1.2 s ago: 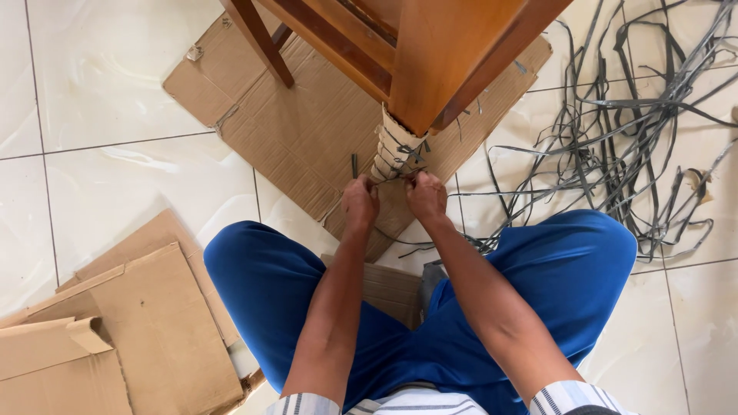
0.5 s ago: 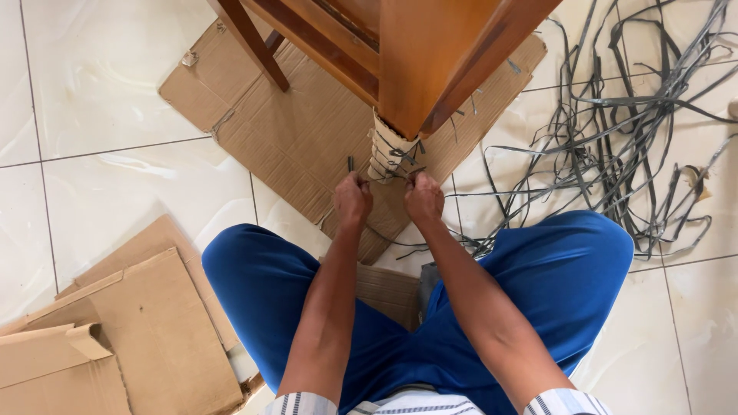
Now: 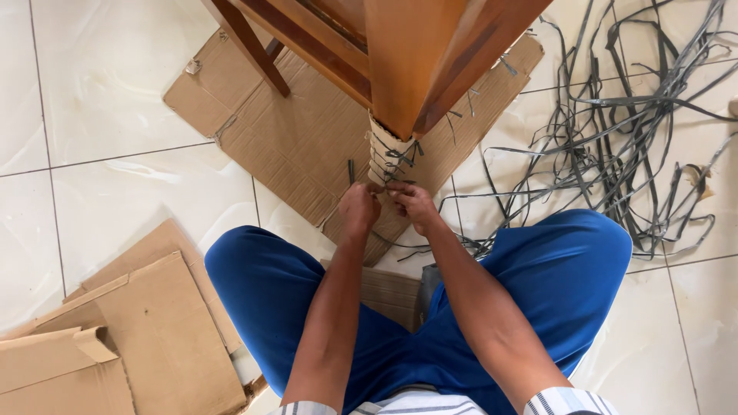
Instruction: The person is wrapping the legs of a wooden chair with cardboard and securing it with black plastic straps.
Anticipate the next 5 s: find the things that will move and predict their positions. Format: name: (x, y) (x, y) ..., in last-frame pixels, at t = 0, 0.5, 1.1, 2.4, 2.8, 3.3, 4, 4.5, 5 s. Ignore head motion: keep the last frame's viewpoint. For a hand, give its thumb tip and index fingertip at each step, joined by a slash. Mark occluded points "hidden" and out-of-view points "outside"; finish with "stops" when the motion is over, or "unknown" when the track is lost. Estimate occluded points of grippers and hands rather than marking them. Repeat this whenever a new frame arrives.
short black plastic strap: (385, 187) (388, 188) (386, 186) (393, 182) (391, 182) (390, 179) (389, 174) (388, 172) (385, 167)
left hand: (370, 195)/(380, 187) (383, 193)/(381, 190) (382, 182)/(377, 183) (387, 181)/(383, 182) (384, 182)/(383, 178) (380, 177)/(379, 174) (376, 168)/(373, 168) (379, 178)/(379, 169) (366, 153)/(367, 148)
right hand: (393, 192)/(388, 187) (392, 193)/(388, 185) (393, 192)/(388, 187) (396, 187)/(391, 184) (394, 186)/(391, 186) (396, 189)/(398, 185) (399, 196)/(399, 196) (397, 201)/(396, 199) (411, 166)/(411, 160)

